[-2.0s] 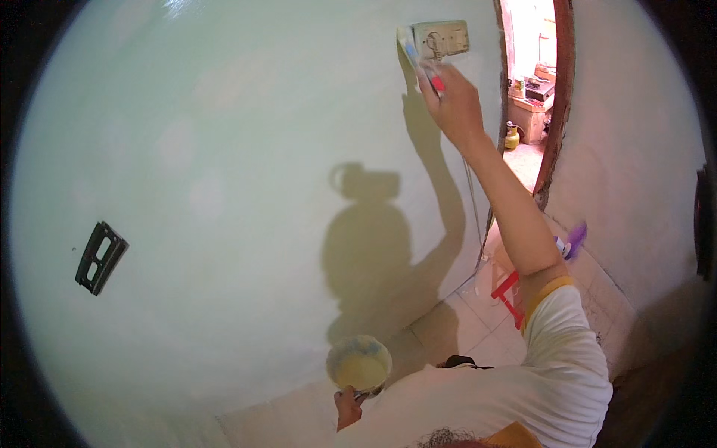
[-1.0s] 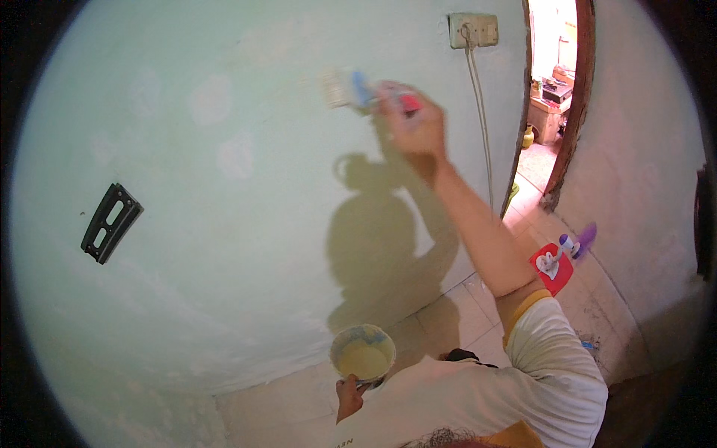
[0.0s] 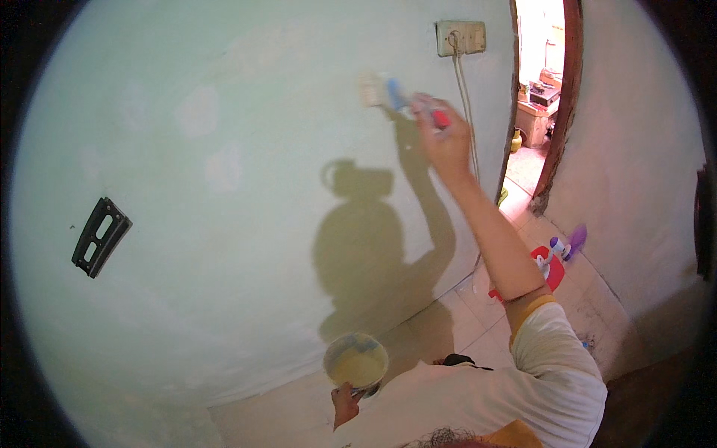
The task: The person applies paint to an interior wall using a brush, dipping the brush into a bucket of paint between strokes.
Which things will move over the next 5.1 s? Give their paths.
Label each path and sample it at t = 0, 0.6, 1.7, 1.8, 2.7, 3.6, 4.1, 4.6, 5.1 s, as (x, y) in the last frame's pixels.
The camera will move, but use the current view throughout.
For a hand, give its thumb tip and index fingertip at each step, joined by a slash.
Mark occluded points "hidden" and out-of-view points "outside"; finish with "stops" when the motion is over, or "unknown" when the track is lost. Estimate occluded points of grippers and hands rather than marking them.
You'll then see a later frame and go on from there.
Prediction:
paintbrush with blue band and red-tipped handle: (401, 99) (431, 94) outside outside outside (355, 92) outside (341, 170) (295, 100)
right hand: (417, 108)/(418, 99) (454, 94)/(449, 87) outside outside outside (388, 114)/(372, 101) outside (376, 180)/(360, 171) (337, 116)/(311, 106)

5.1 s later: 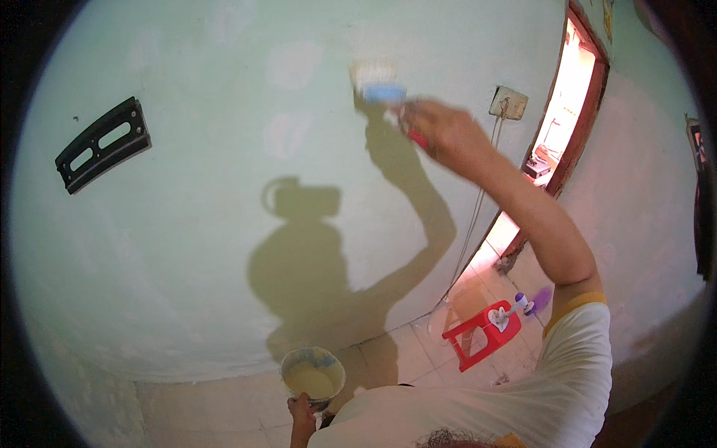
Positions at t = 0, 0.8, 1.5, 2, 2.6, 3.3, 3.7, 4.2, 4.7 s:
paintbrush with blue band and red-tipped handle: (388, 100) (366, 107) (383, 33) (390, 164) (424, 177) (493, 104) (437, 270) (391, 342) (381, 350)
small paint bucket: (313, 376) (310, 376) (313, 376) (307, 377) (318, 372) (342, 356) (353, 364) (372, 355) (385, 358)
left hand: (309, 394)/(302, 395) (307, 396)/(298, 393) (307, 395)/(300, 395) (302, 394)/(294, 395) (311, 392)/(302, 392) (338, 379)/(329, 378) (348, 384)/(340, 386) (362, 380)/(353, 378) (370, 389)/(365, 384)
right hand: (417, 130)/(401, 111) (395, 139)/(380, 120) (401, 73)/(394, 54) (417, 179)/(414, 169) (441, 202)/(432, 184) (500, 138)/(500, 120) (446, 277)/(445, 270) (398, 338)/(405, 341) (382, 345)/(389, 347)

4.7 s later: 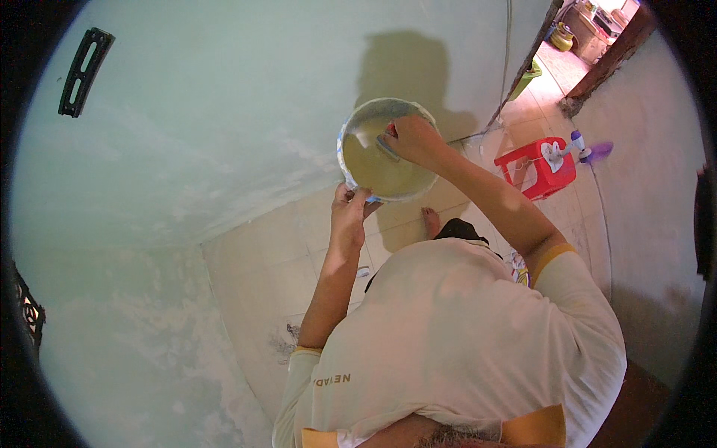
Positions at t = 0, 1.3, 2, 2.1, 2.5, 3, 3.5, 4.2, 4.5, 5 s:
paintbrush with blue band and red-tipped handle: (387, 142) outside outside outside outside outside outside outside outside outside
small paint bucket: (388, 151) (369, 143) (329, 177) (325, 181) (310, 210) (308, 220) (311, 219) (312, 219) (309, 219) (312, 212)
left hand: (367, 187)/(366, 182) (356, 172)/(351, 173) (324, 203)/(316, 199) (319, 207)/(314, 204) (308, 222)/(310, 224) (310, 228)/(311, 230) (312, 230)/(312, 231) (317, 220)/(316, 222) stops
right hand: (386, 136)/(398, 140) (438, 1)/(429, 0) outside outside outside outside outside outside outside outside

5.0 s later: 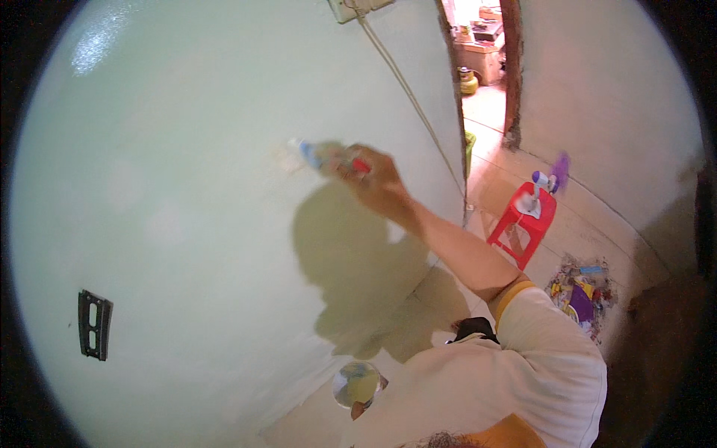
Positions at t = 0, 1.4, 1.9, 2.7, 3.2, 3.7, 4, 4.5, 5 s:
paintbrush with blue band and red-tipped handle: (318, 158) (239, 187) (341, 82) (360, 132) (243, 259) (318, 224) (211, 188) (305, 234) (216, 86)
small paint bucket: (357, 385) (358, 379) (361, 385) (359, 386) (354, 375) (360, 374) (360, 374) (363, 369) (362, 366)
right hand: (339, 164)/(337, 155) (265, 188)/(268, 175) (344, 101)/(353, 95) (365, 153)/(369, 139) (271, 271)/(267, 257) (341, 228)/(327, 217) (242, 187)/(227, 176) (331, 244)/(311, 235) (259, 117)/(239, 101)

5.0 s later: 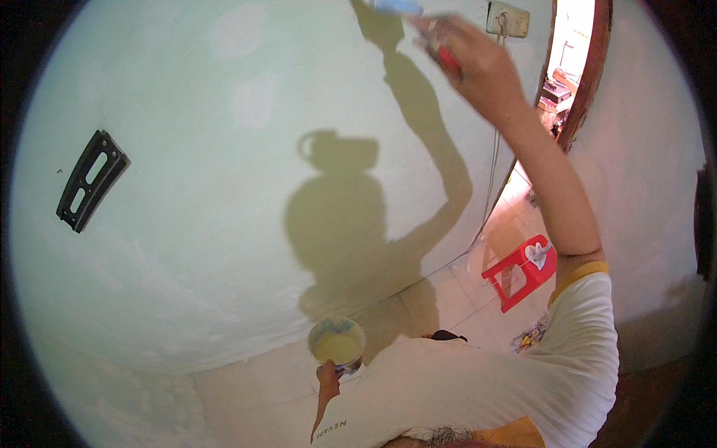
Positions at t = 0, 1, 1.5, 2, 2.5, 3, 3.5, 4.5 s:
paintbrush with blue band and red-tipped handle: (408, 16) (433, 158) (487, 30) (457, 140) (474, 96) (506, 37) (480, 173) (434, 240)
small paint bucket: (337, 344) (341, 347) (341, 347) (346, 341) (351, 335) (364, 329) (364, 333) (373, 326)
left hand: (331, 362)/(332, 362) (336, 365)/(338, 363) (340, 363)/(337, 361) (342, 361)/(337, 359) (348, 353)/(345, 354) (359, 347)/(358, 347) stops
right hand: (427, 62)/(421, 40) (450, 177)/(441, 164) (492, 52)/(488, 33) (476, 155)/(467, 141) (492, 126)/(483, 112) (520, 70)/(514, 48) (496, 179)/(485, 169) (443, 252)/(440, 240)

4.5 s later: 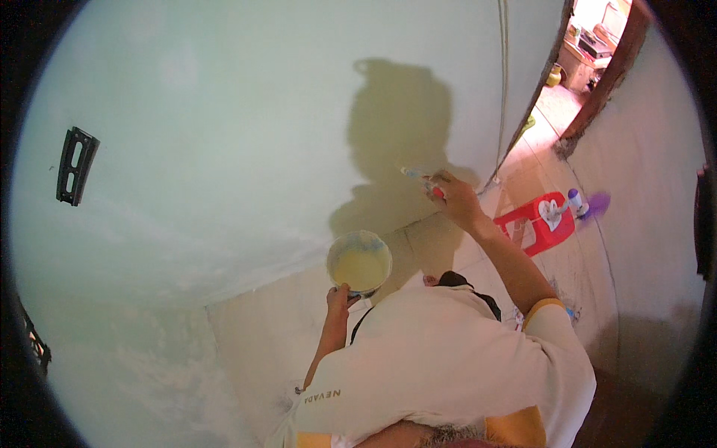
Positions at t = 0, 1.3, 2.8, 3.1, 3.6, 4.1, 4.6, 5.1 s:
paintbrush with blue band and red-tipped handle: (421, 179) (444, 156) (433, 228) (439, 223) (443, 227) (446, 230) (457, 146) (493, 102)
small paint bucket: (360, 263) (330, 310) (440, 236) (438, 235) (429, 233) (421, 232) (388, 247) (371, 260)
left hand: (346, 283)/(346, 286) (327, 331)/(326, 329) (424, 267)/(417, 265) (423, 266)/(415, 264) (417, 266)/(410, 264) (403, 262)/(399, 258) (372, 277)/(368, 272) (362, 291)/(358, 287)
right hand: (429, 195)/(428, 180) (454, 170)/(452, 160) (436, 230)/(441, 228) (444, 221)/(451, 221) (455, 233)/(457, 227) (465, 225)/(459, 227) (473, 163)/(469, 154) (498, 116)/(499, 110)

